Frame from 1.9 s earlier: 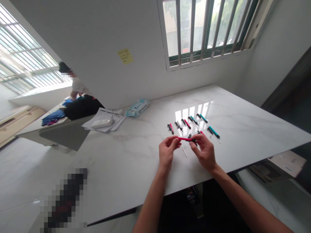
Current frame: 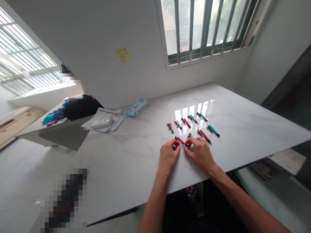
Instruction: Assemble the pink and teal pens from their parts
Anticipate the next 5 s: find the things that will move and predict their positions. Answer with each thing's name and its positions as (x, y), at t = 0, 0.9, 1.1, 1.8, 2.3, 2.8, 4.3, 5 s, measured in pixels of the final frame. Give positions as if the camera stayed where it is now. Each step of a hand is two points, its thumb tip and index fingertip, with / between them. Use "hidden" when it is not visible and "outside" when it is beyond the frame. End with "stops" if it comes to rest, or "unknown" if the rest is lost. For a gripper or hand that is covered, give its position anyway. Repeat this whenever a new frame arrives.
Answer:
black pen grip: (169, 126) (169, 126) (169, 126) (169, 126) (169, 126) (166, 128) (156, 125) (156, 125)
left hand: (180, 147)/(181, 148) (161, 126)/(161, 129) (151, 125)/(151, 127) (156, 128)/(156, 130) (157, 129)/(158, 131) (158, 127)/(157, 130) (158, 126)/(158, 126) (158, 127)/(158, 126)
right hand: (185, 147)/(187, 147) (185, 144)/(183, 145) (185, 145)/(183, 144) (170, 132)/(160, 119) (172, 133)/(163, 124) (169, 132)/(160, 123) (158, 123)/(156, 119) (159, 124)/(159, 123)

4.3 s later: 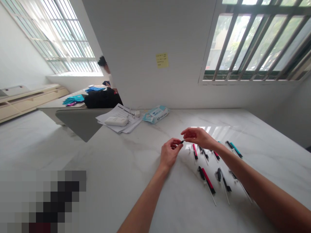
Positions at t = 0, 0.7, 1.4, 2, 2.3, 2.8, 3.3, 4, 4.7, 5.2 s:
pink pen barrel: (195, 151) (195, 151) (195, 151) (195, 151) (190, 144) (181, 144) (181, 144) (186, 146) (183, 144) (178, 143)
black pen grip: (181, 142) (181, 143) (177, 140) (175, 139) (178, 139) (178, 139) (178, 139) (184, 141) (181, 138) (175, 136)
left hand: (183, 144)/(182, 143) (183, 145)/(182, 144) (182, 142)/(178, 139) (179, 139)/(178, 136) (183, 142)/(181, 138) (183, 141)/(181, 138) (183, 142)/(181, 138) (186, 145)/(183, 142) (181, 142)/(177, 140) (174, 140)/(171, 137)
right hand: (185, 141)/(182, 135) (185, 142)/(184, 141) (183, 140)/(188, 145) (197, 162)/(188, 141) (191, 154)/(184, 137) (191, 153)/(186, 139) (191, 140)/(187, 141) (189, 135)/(185, 135) (193, 135)/(188, 133) (191, 141)/(187, 138)

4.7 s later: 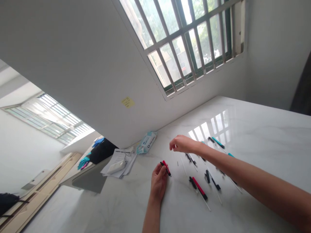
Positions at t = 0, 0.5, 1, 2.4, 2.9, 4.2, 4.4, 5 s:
thin white ink refill: (184, 168) (184, 168) (184, 168) (184, 168) (181, 171) (163, 154) (164, 159) (164, 159)
right hand: (175, 152)/(171, 153) (179, 157)/(176, 155) (165, 153)/(166, 148) (171, 162)/(170, 161) (186, 163)/(183, 167) (163, 159)/(163, 163) (169, 166)/(166, 164) (175, 156)/(173, 156)

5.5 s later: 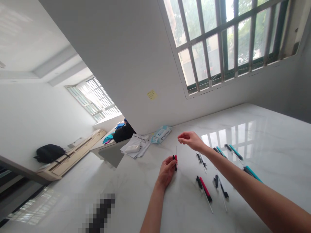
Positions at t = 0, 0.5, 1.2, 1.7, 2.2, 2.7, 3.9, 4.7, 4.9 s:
pink pen barrel: (176, 162) (177, 162) (177, 163) (180, 170) (166, 148) (158, 128) (164, 129) stops
black pen grip: (174, 157) (174, 157) (175, 159) (175, 154) (183, 129) (190, 112) (178, 119) (179, 123) (178, 124)
thin white ink refill: (176, 150) (177, 150) (178, 155) (179, 159) (172, 141) (162, 118) (170, 123) hidden hidden
left hand: (177, 160)/(177, 159) (177, 161)/(177, 159) (178, 162)/(178, 161) (180, 170)/(180, 165) (167, 146)/(167, 145) (162, 127)/(162, 126) (167, 129)/(169, 128) (170, 129)/(173, 128) (169, 128)/(172, 127)
right hand: (179, 140)/(178, 140) (177, 144)/(177, 142) (177, 158)/(178, 155) (176, 151)/(176, 151) (184, 130)/(186, 128) (188, 113)/(192, 110) (178, 121)/(180, 117) (180, 123)/(181, 123) (179, 124)/(180, 122)

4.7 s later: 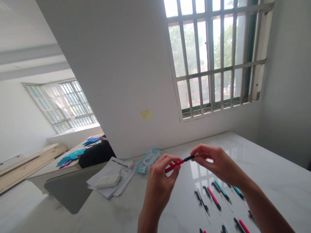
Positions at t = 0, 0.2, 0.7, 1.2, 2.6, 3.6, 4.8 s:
pink pen barrel: (174, 166) (173, 165) (174, 167) (174, 167) (177, 169) (162, 193) (160, 191)
black pen grip: (189, 158) (188, 160) (188, 161) (189, 161) (187, 165) (163, 199) hidden
left hand: (179, 165)/(182, 164) (178, 165)/(182, 163) (180, 167)/(184, 165) (180, 167)/(184, 165) (181, 171)/(185, 166) (161, 188)/(162, 184) (174, 191)/(173, 182)
right hand: (192, 159)/(190, 157) (192, 161)/(189, 156) (191, 163)/(189, 158) (189, 165)/(188, 162) (187, 165)/(190, 168) (197, 181)/(190, 168) (207, 205)/(194, 183)

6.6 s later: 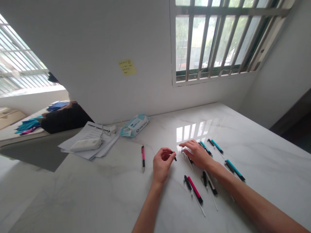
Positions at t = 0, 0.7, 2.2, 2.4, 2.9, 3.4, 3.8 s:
black pen grip: (174, 157) (177, 158) (176, 155) (172, 150) (174, 151) (173, 152) (171, 150)
gray and black pen barrel: (190, 159) (190, 159) (190, 159) (190, 159) (189, 157) (178, 159) (174, 157)
left hand: (176, 153)/(171, 152) (182, 157)/(180, 157) (182, 156)/(176, 151) (174, 151)/(172, 147) (179, 153)/(177, 150) (179, 154)/(177, 150) (177, 153)/(175, 149)
right hand: (185, 150)/(180, 148) (184, 155)/(182, 151) (183, 153)/(187, 163) (185, 158)/(184, 153) (198, 164)/(183, 147) (184, 168)/(175, 149) (187, 159)/(186, 159)

